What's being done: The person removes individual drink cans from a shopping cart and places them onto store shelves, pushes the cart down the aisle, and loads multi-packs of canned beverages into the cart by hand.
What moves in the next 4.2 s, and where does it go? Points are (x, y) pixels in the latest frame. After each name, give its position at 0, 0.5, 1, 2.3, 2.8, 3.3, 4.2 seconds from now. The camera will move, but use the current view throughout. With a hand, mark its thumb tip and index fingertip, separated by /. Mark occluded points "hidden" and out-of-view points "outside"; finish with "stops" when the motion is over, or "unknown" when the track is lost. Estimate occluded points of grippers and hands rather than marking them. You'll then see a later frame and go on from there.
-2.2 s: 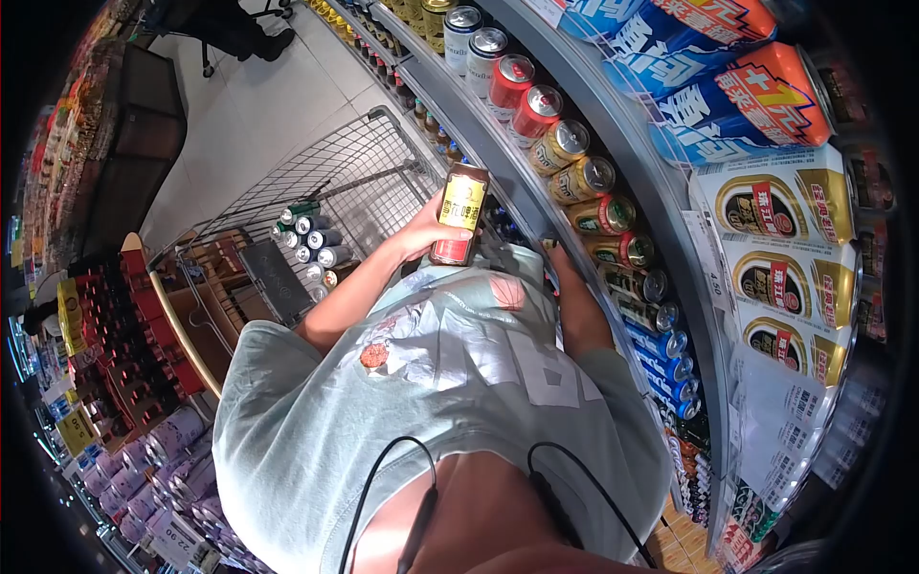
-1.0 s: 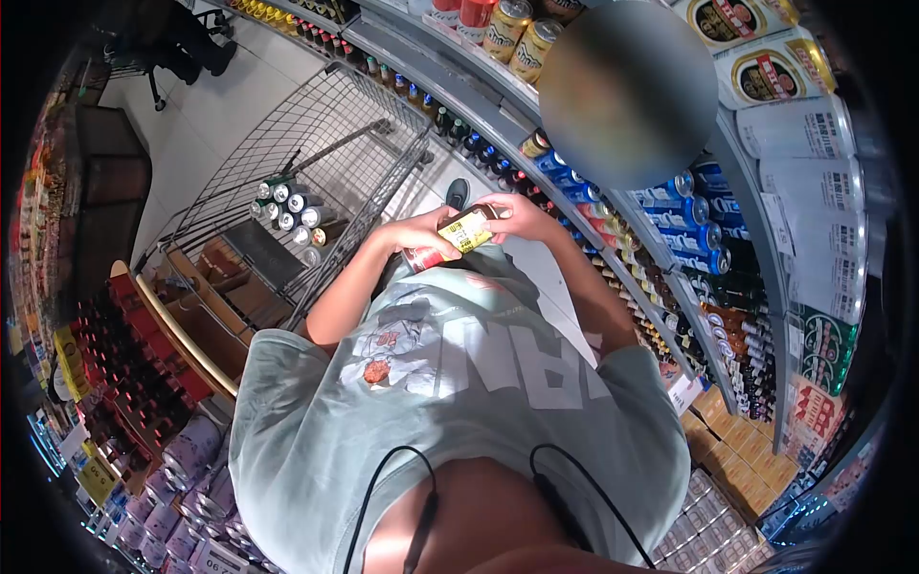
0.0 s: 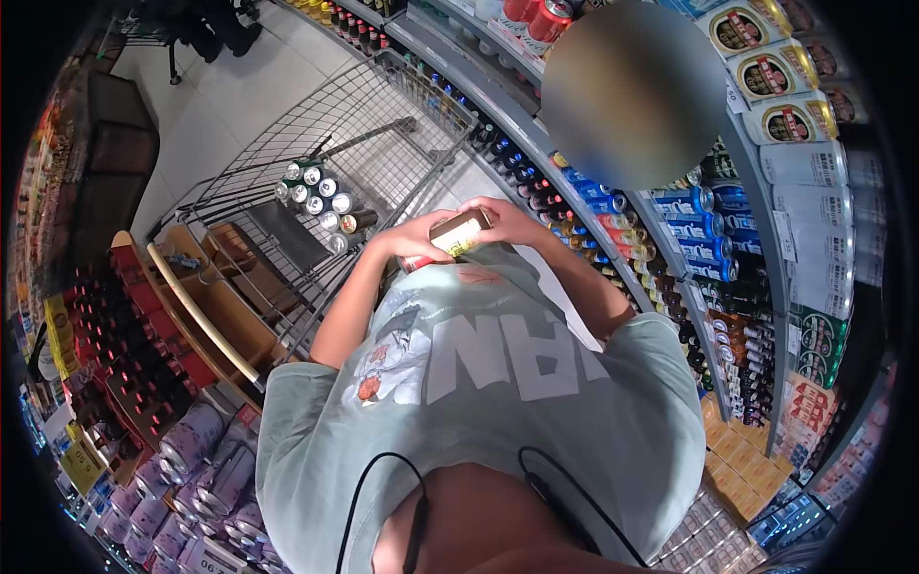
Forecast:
brown beer can with yellow label: (449, 238) (532, 161) (548, 143) stops
left hand: (450, 260)/(462, 220) (401, 220)/(398, 211) (430, 141)/(428, 131) (472, 113)/(512, 54) (337, 244)/(330, 238) (347, 245)/(328, 237) (354, 249)/(338, 241)
right hand: (476, 242)/(462, 211) (542, 164)/(549, 139) (545, 138)/(557, 127) (534, 158)/(537, 133) (370, 187)/(371, 184) (336, 231)/(362, 216) (358, 230)/(373, 212)

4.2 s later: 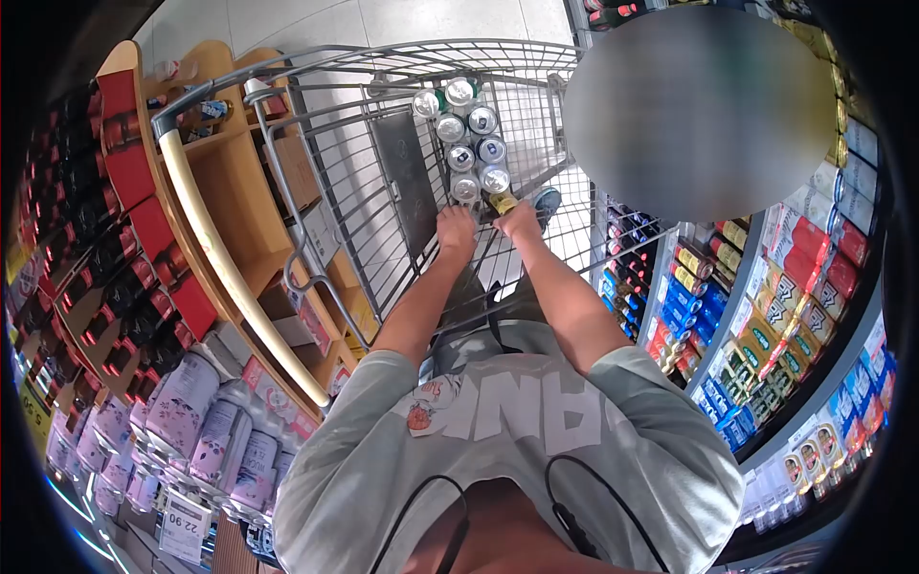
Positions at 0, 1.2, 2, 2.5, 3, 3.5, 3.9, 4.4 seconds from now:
brown beer can with yellow label: (504, 204) (677, 354) (673, 356) (704, 278) (702, 244) (688, 235) (694, 238) (699, 244)
white beer can with green lettering: (461, 212) (579, 391) (639, 367) (685, 340) (686, 323) (708, 272) (714, 269) (708, 325)
left hand: (474, 238)/(459, 215) (554, 421)/(547, 375) (629, 355)/(666, 345) (685, 312)/(718, 307) (675, 299)/(699, 278) (701, 241)/(715, 232) (712, 235)/(723, 227) (725, 292)/(736, 298)
right hand: (494, 222)/(519, 209) (669, 382)/(699, 363) (669, 371)/(690, 363) (706, 295)/(715, 279) (704, 262)/(717, 247) (697, 245)/(708, 236) (703, 248)/(717, 236) (709, 297)/(713, 289)

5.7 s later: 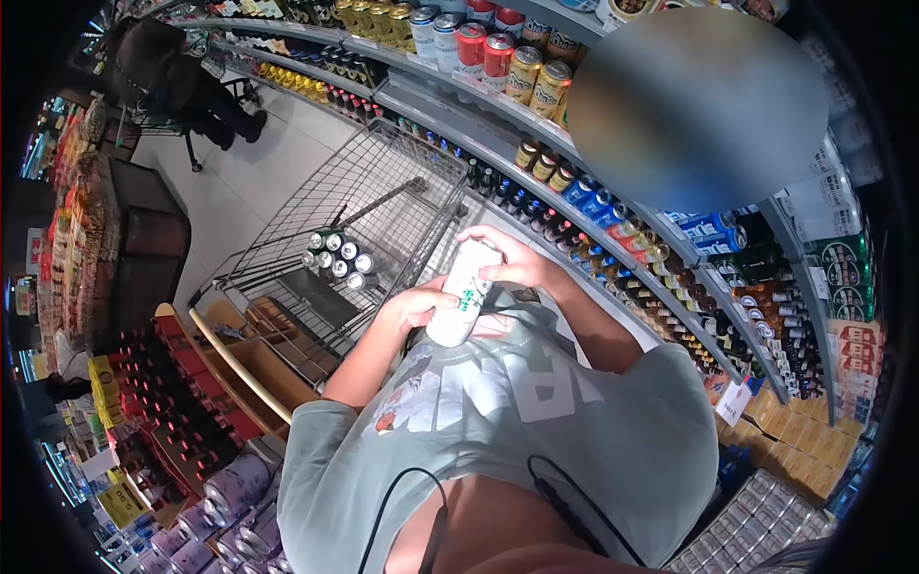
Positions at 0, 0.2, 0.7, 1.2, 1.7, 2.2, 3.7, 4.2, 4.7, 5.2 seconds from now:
white beer can with green lettering: (464, 293) (439, 293) (406, 295) (413, 238) (468, 162) (483, 151) (507, 155) (498, 149) (507, 143) (507, 143)
left hand: (454, 301)/(478, 282) (414, 311)/(456, 280) (365, 304)/(416, 283) (390, 226)/(421, 219) (412, 199)/(415, 197) (431, 197)/(440, 194) (416, 263)/(400, 248) (415, 261)/(399, 253) (365, 287)/(355, 280) (345, 298)/(347, 296)
right hand: (481, 277)/(460, 239) (438, 281)/(413, 241) (379, 266)/(364, 240) (419, 200)/(390, 177) (478, 151)/(480, 126) (486, 151)/(484, 126) (507, 150)/(509, 138) (492, 144)/(489, 125) (463, 164)/(454, 145) (374, 268)/(371, 249)

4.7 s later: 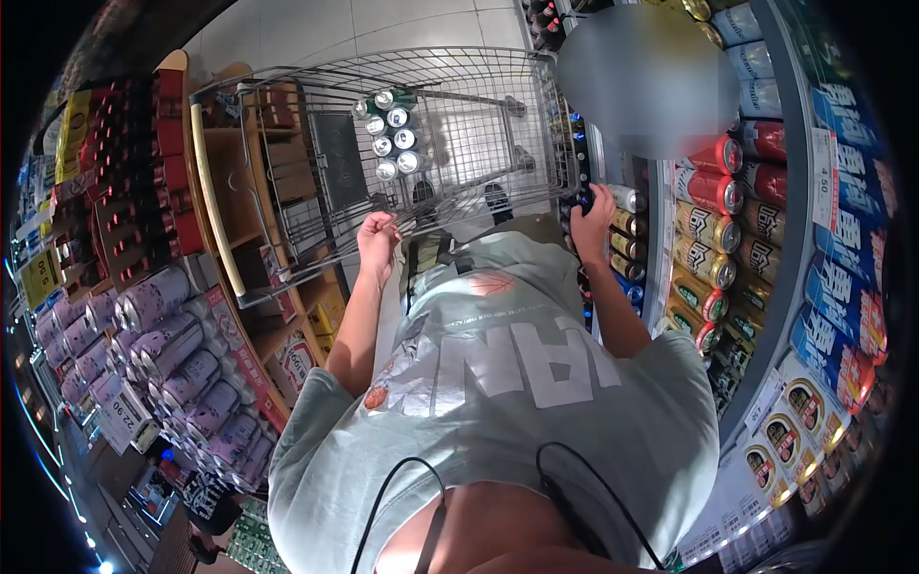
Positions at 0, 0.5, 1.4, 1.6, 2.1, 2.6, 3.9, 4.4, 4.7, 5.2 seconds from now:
white beer can with green lettering: (409, 162) (409, 162) (410, 160) (418, 165) (490, 202) (539, 329) (608, 208) (628, 168) stops
white beer can with green lettering: (388, 169) (388, 169) (389, 168) (389, 173) (365, 208) (376, 285) (477, 207) (459, 212) (468, 205) (459, 205)
left hand: (393, 229)/(388, 217) (365, 181)/(368, 180) (399, 174)/(377, 162) (398, 182)/(378, 170) (350, 207)/(346, 192) (329, 258)/(374, 261) (479, 225)/(479, 185) (464, 215)/(461, 197) (471, 207)/(473, 195) (463, 210)/(465, 197)
right hand: (581, 207)/(593, 186) (414, 182)/(427, 160) (403, 172)/(424, 157) (409, 177)/(437, 164) (498, 219)/(520, 201) (560, 345)/(563, 333) (594, 217)/(627, 201) (612, 175)/(636, 166) stops

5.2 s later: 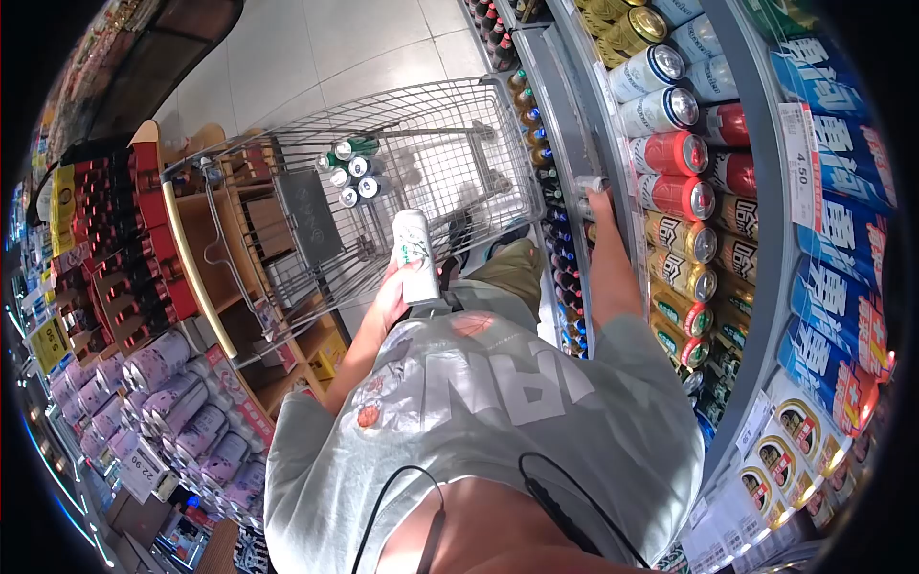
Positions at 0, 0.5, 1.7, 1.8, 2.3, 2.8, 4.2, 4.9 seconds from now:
white beer can with green lettering: (415, 257) (451, 240) (543, 238) (543, 234) (539, 210) (556, 184) (584, 171) (580, 167)
metal wire shopping cart: (355, 194) (355, 194) (355, 194) (355, 194) (355, 194) (338, 178) (345, 168) (333, 180)
left hand: (418, 263)/(422, 248) (452, 272)/(440, 215) (432, 261)/(432, 253) (425, 258)/(429, 250) (400, 248)/(409, 244) (371, 260)/(363, 254) (370, 258)/(363, 240) (353, 229)/(353, 223)
right hand: (579, 189)/(608, 180) (494, 229)/(506, 190) (534, 280)/(547, 247) (534, 276)/(548, 246) (529, 248)/(545, 220) (545, 209)/(565, 184) (578, 169)/(602, 165) (566, 167)/(589, 147)

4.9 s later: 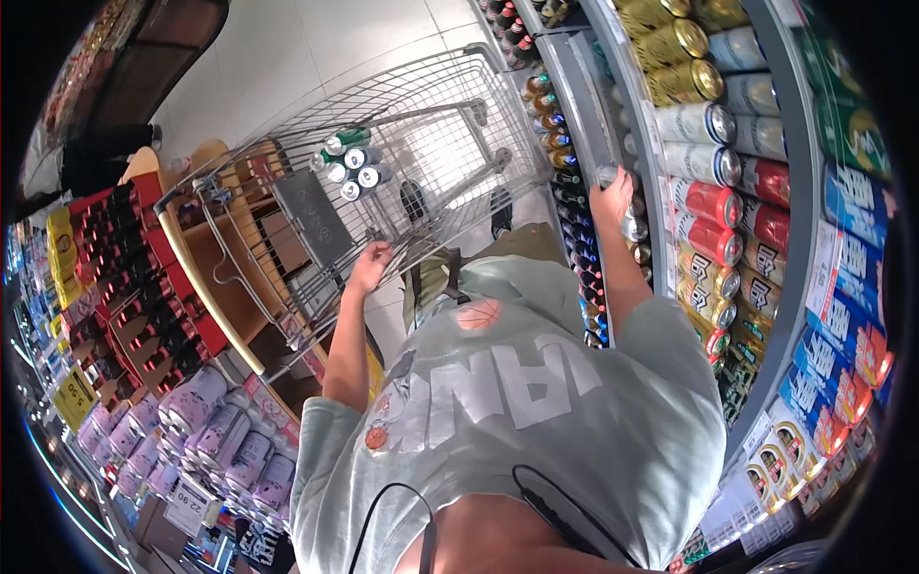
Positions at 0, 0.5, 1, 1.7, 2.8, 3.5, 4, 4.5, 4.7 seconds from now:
blue and white beer can: (372, 177) (372, 177) (371, 178) (421, 189) (536, 299) (595, 159) (607, 146) stops
left hand: (389, 254)/(387, 246) (358, 206)/(332, 196) (366, 204)/(344, 198) (353, 219)/(358, 216) (501, 280)/(521, 279) (379, 265)/(387, 259) (432, 287)/(418, 269) (427, 282)/(417, 268) (421, 271)/(413, 263)
right hand: (600, 185)/(623, 166) (401, 193)/(404, 170) (362, 188)/(368, 160) (422, 196)/(436, 187) (548, 342)/(579, 308) (595, 173)/(622, 154) (603, 153)/(625, 144) (599, 151)/(620, 139) (599, 153)/(616, 142)

